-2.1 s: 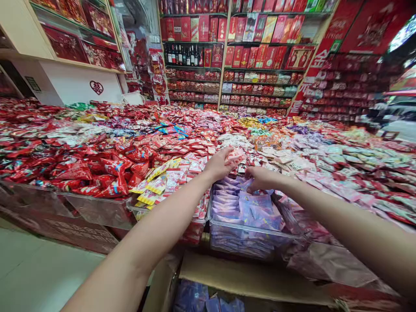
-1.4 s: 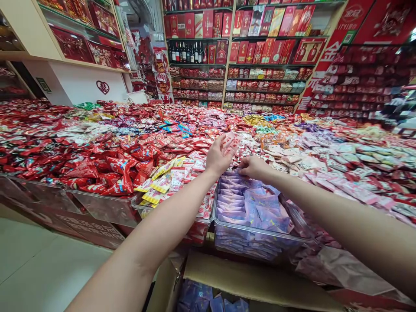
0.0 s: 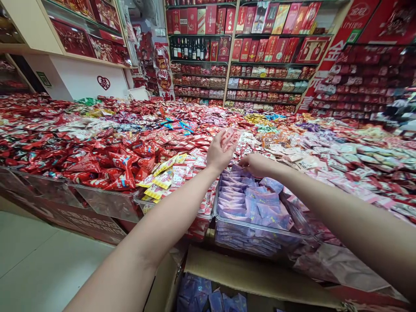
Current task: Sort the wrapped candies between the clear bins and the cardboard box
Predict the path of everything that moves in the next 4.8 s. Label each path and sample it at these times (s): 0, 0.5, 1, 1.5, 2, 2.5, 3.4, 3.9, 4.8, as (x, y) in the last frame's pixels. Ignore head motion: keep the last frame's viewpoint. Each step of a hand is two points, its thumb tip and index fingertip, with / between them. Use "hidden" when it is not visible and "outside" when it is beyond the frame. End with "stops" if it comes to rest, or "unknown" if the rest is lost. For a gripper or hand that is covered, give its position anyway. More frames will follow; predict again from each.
pink peach candy packet: hidden hidden hidden hidden hidden hidden (250, 149) (231, 202) (236, 210)
right hand: (245, 169)/(239, 169) (237, 169)/(229, 168) (235, 168)/(231, 168) (240, 184)/(236, 183) (239, 183)/(230, 186) (245, 183)/(239, 184) (253, 147)/(256, 149) (233, 198)/(225, 195) (232, 197)/(229, 196)

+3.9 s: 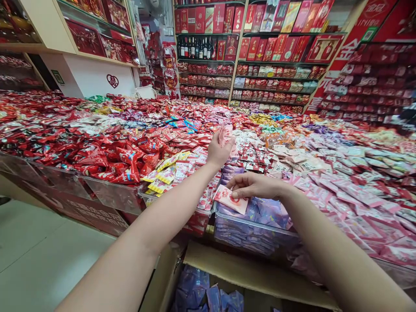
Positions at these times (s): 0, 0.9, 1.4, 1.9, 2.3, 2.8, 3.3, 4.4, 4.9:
bunch of pink candy packets: (226, 137) (228, 139) (243, 152) (222, 139) (222, 140) (225, 141) stops
pink peach candy packet: (231, 199) (235, 207) stops
pink peach candy packet: hidden hidden (249, 155) (258, 156) (235, 190) (234, 194) stops
pink peach candy packet: hidden hidden hidden hidden hidden hidden (247, 154) (234, 184) (233, 188)
left hand: (234, 139)/(226, 129) (237, 142)/(231, 130) (255, 161)/(256, 145) (233, 142)/(227, 133) (229, 139)/(222, 129) (236, 141)/(227, 127) (245, 147)/(240, 137) (229, 140)/(227, 137) (230, 141)/(228, 137)
right hand: (233, 196)/(225, 192) (232, 195)/(229, 194) (256, 148)/(258, 156) (265, 144)/(264, 151) (230, 187)/(232, 191) (241, 161)/(244, 166) (249, 151)/(249, 154) (236, 178)/(239, 178) (233, 181)/(239, 185)

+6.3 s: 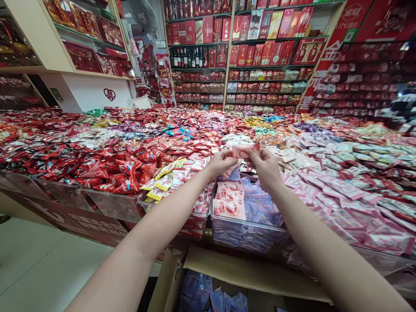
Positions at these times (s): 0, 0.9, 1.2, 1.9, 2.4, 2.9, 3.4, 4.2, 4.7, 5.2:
bunch of pink candy packets: (231, 157) (221, 145) (218, 148) (219, 149) (218, 148) (225, 153) (218, 152) (228, 155) (215, 153) (232, 157)
pink peach candy packet: (244, 152) (252, 158) (236, 171) (228, 180) stops
purple candy packet: (233, 172) (228, 162) (226, 161) (226, 160) (225, 159) (232, 161) (245, 156) hidden hidden hidden
pink peach candy packet: hidden hidden hidden hidden hidden hidden hidden (238, 158) (229, 173) (230, 178)
left hand: (242, 161)/(242, 156) (227, 148)/(226, 145) (223, 146)/(222, 142) (224, 146)/(222, 142) (223, 146)/(221, 142) (230, 150)/(227, 137) (225, 151)/(221, 142) (234, 156)/(231, 142) (219, 153)/(213, 139) (232, 150)/(231, 141)
right hand: (248, 151)/(248, 154) (246, 159)/(253, 153) (238, 171)/(235, 170) (227, 175)/(227, 177) (232, 161)/(226, 168) (237, 157)/(236, 158) (249, 158)/(249, 159) (235, 162)/(239, 163) (236, 169)/(231, 168) (236, 158)/(235, 157)

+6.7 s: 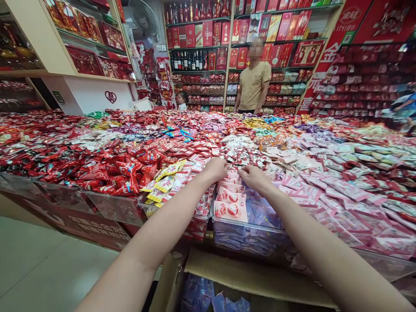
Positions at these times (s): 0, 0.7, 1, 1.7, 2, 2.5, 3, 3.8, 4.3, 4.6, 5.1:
pink peach candy packet: hidden hidden hidden hidden hidden hidden (279, 184) (229, 183) (232, 189) (232, 183) (232, 183)
left hand: (227, 167)/(227, 173) (233, 169)/(235, 168) (236, 165)/(240, 162) (227, 190)/(228, 190) (223, 193)/(224, 193) (224, 196)/(225, 194) unknown
right hand: (238, 170)/(240, 176) (240, 172)/(243, 175) (290, 189)/(291, 192) (276, 205)/(275, 200) (276, 209)/(277, 201) (279, 199)/(275, 194) (282, 169)/(278, 169) (237, 185)/(235, 186) (241, 198)/(237, 198) (269, 192)/(266, 194) (271, 188)/(268, 186)

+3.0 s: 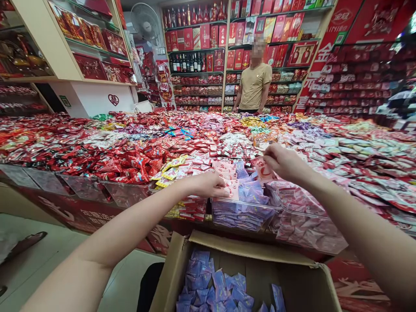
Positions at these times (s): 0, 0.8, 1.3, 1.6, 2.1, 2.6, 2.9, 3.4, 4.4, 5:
pink peach candy packet: (263, 169) (223, 170) (226, 175) (225, 170) stops
pink peach candy packet: hidden hidden hidden hidden hidden (259, 172) (260, 166) (235, 147) (225, 159) (227, 163)
right hand: (265, 157)/(263, 158) (230, 172)/(229, 174) (233, 183)/(231, 184) (257, 177)/(255, 180) (261, 176)/(258, 175) (260, 176)/(262, 171) (260, 159)/(265, 158) (238, 145)/(241, 144) (230, 162)/(235, 159) (231, 163)/(230, 158)

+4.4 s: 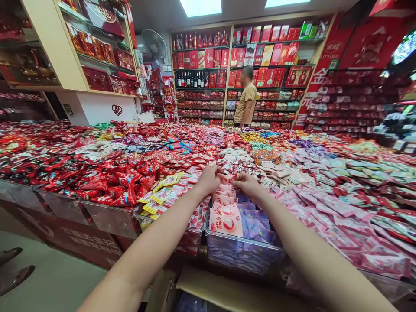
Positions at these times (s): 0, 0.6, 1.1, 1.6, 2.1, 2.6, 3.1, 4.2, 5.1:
pink peach candy packet: (226, 179) (228, 184) (225, 182) (226, 186) (226, 180) (228, 180) (227, 179) (228, 187) (229, 189)
left hand: (217, 178)/(222, 174) (224, 177)/(225, 175) (217, 178)/(223, 171) (221, 181)/(226, 178) (219, 176)/(221, 170) (224, 178)/(227, 175) (221, 178)/(227, 167) (219, 178)/(224, 178) (228, 185)/(227, 182)
right hand: (232, 184)/(237, 181) (233, 184)/(232, 179) (234, 181)/(233, 178) (231, 183)/(234, 185) (231, 185)/(234, 184) (232, 178)/(235, 182) (233, 175)/(231, 172) (237, 188)/(238, 186) (235, 188)/(236, 187)

